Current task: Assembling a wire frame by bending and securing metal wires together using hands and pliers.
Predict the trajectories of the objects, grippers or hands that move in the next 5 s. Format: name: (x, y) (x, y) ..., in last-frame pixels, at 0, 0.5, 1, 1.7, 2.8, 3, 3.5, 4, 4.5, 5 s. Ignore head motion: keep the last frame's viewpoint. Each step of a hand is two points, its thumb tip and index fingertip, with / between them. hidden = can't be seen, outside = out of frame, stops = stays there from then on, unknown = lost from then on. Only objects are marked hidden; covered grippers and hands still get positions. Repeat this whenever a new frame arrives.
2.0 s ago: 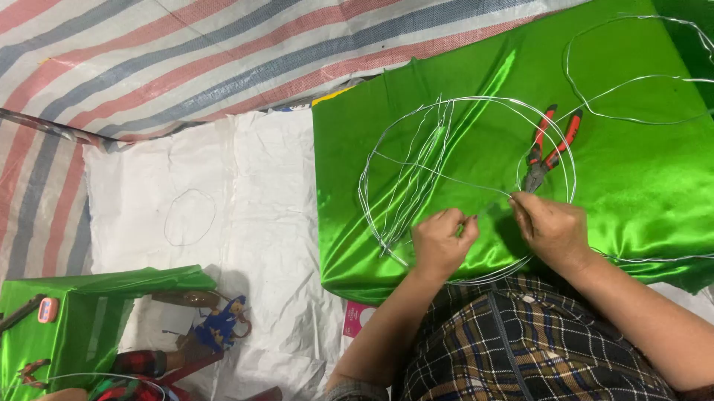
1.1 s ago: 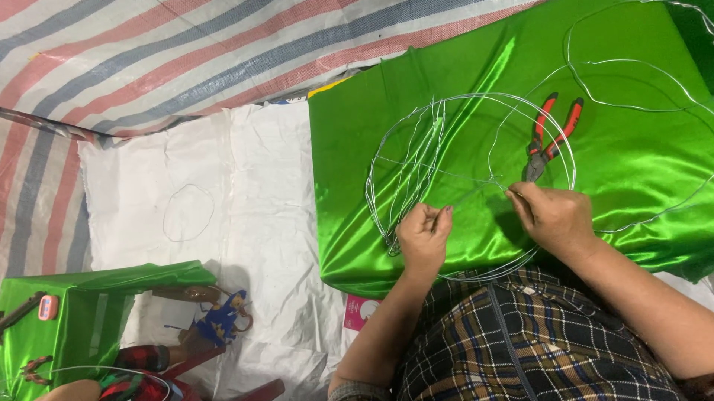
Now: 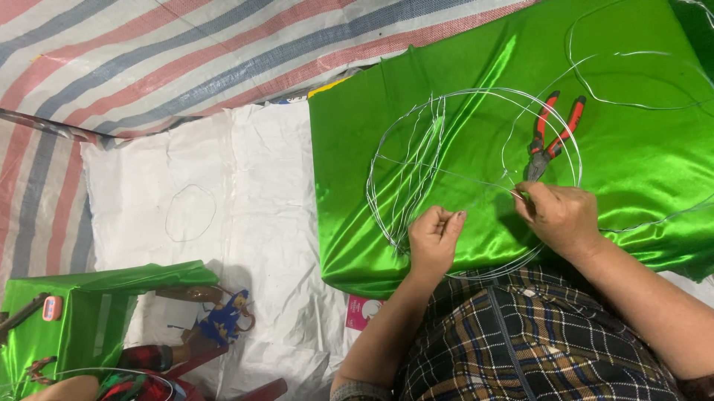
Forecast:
round wire frame with cross wires: (474, 184) (471, 185) (471, 183) (471, 182) (479, 183) (477, 185) (479, 193) (484, 171) (489, 176) (487, 181)
left hand: (460, 215)/(452, 230) (457, 210)/(451, 226) (456, 215)/(451, 233) (448, 216)/(441, 233) (474, 184)/(470, 192) (467, 201)/(451, 189) (392, 234)/(385, 229) (378, 184)/(383, 173) (383, 175)/(383, 175) (380, 181)/(377, 180)
right hand: (513, 190)/(522, 192) (512, 194)/(521, 191) (512, 195)/(521, 191) (513, 198)/(520, 191) (486, 222)/(507, 234) (486, 202)/(490, 177) (459, 200)/(461, 200) (464, 225)/(455, 214) (500, 199)/(479, 186) (527, 200)/(497, 189)

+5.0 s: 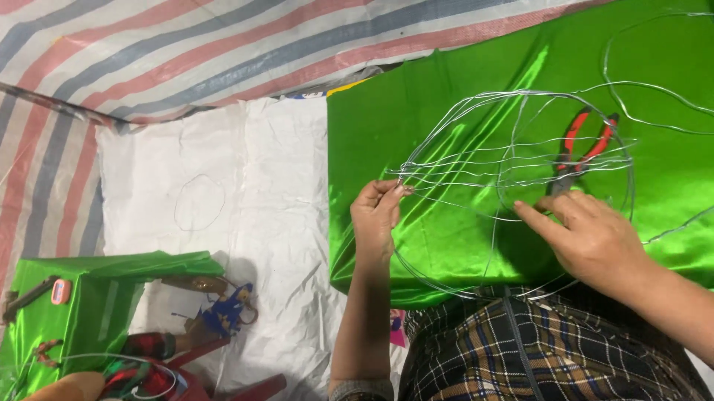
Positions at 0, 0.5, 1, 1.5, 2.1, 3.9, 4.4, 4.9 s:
round wire frame with cross wires: (513, 194) (488, 206) (485, 207) (470, 210) (457, 213) (488, 193) (499, 200) (505, 209)
left hand: (400, 187)/(398, 185) (372, 202)/(375, 201) (369, 218)/(368, 208) (504, 207)/(510, 199) (493, 198)/(497, 193) (374, 219)/(365, 201) (392, 220)/(398, 215) (393, 211)/(398, 210)
right hand: (553, 215)/(523, 202) (584, 237)/(622, 158) (554, 234)/(606, 176) (563, 224)/(582, 182) (554, 208)/(554, 187) unknown

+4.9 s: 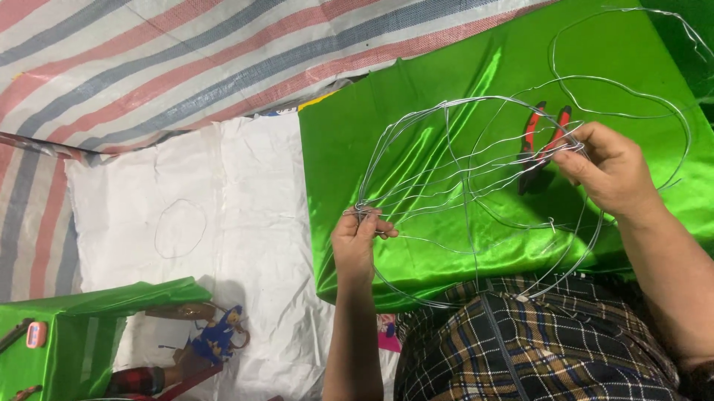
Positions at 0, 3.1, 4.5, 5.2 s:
round wire frame with cross wires: (480, 200) (477, 188) (483, 178) (482, 176)
left hand: (373, 213)/(378, 212) (349, 197)/(370, 196) (370, 210)/(381, 209) (379, 207)/(381, 207)
right hand: (558, 159)/(563, 152) (571, 152)/(579, 149) (568, 148)/(566, 144) (579, 145)/(573, 150)

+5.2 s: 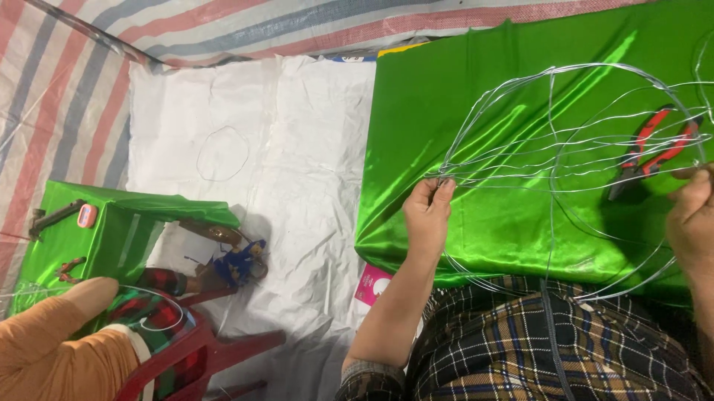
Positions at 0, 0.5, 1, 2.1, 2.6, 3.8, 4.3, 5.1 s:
round wire frame with cross wires: (572, 180) (573, 184) (582, 188) (582, 180) (599, 183) (590, 193) (582, 192) (610, 194)
left hand: (450, 185)/(451, 185) (452, 180)/(455, 180) (453, 181)/(454, 180) (463, 178)/(457, 176) (475, 174)/(469, 169) (487, 190)/(501, 184) (481, 200)/(492, 201) (486, 198)/(491, 204)
right hand: (700, 173)/(686, 177) (602, 187)/(609, 178) (584, 172)/(590, 184) (584, 183)/(597, 179) (505, 206)/(503, 182) (506, 189)/(529, 197) (540, 216)/(549, 196) (517, 205)/(529, 208)

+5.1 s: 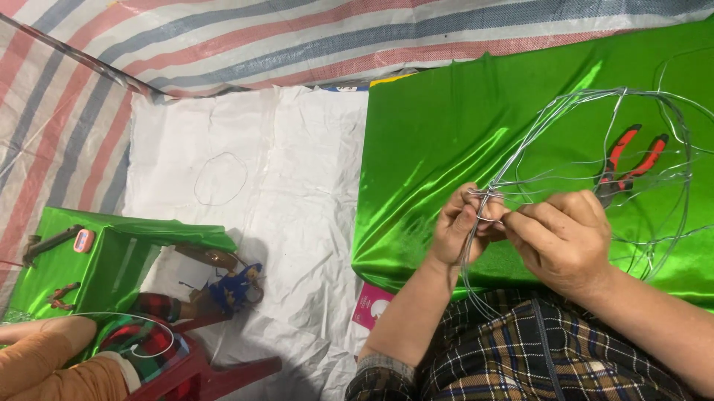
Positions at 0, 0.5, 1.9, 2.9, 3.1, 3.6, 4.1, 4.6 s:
round wire frame with cross wires: (580, 203) (590, 200) (560, 216) (510, 220) (519, 212) (522, 208) (549, 203) (535, 179)
left hand: (472, 211)/(476, 216) (472, 201)/(484, 212) (453, 199)/(457, 199) (412, 173)/(417, 178) (420, 171)/(425, 177) (434, 174)/(439, 177) (455, 186)/(464, 188) (453, 198)/(453, 197)
right hand: (500, 215)/(511, 218) (504, 212)/(510, 216) (494, 267)/(492, 267) (496, 316)/(491, 306) (506, 309)/(531, 300) (507, 300)/(500, 281) (440, 236)/(438, 241) (466, 231)/(456, 230)

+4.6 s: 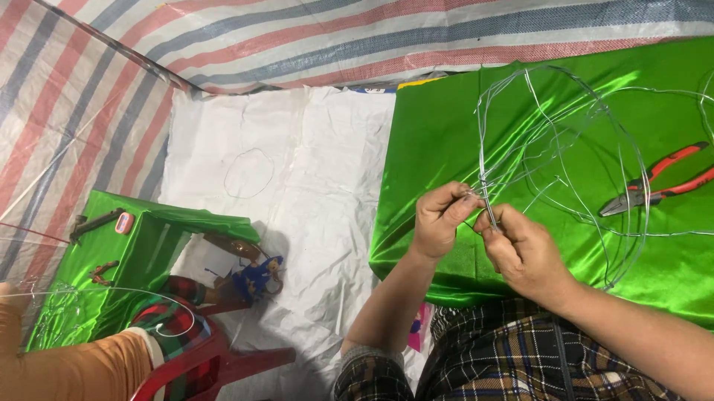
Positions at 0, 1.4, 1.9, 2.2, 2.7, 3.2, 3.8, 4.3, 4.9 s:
round wire frame with cross wires: (563, 184) (547, 157) (632, 189) (629, 202) (604, 216) (599, 212) (581, 221) (588, 216) (587, 227)
left hand: (476, 199)/(476, 198) (587, 241)/(566, 255) outside/(712, 230) outside/(709, 233) (694, 231)/(691, 243) (711, 243)/(697, 257) (633, 241)/(618, 251) (631, 239)/(616, 246) (617, 250)/(590, 247)
right hand: (487, 233)/(478, 231) (629, 256)/(635, 205) outside outside (713, 223)/(686, 209) (707, 226)/(682, 221) (682, 253)/(666, 250) (708, 239)/(691, 283) (700, 246)/(698, 290)

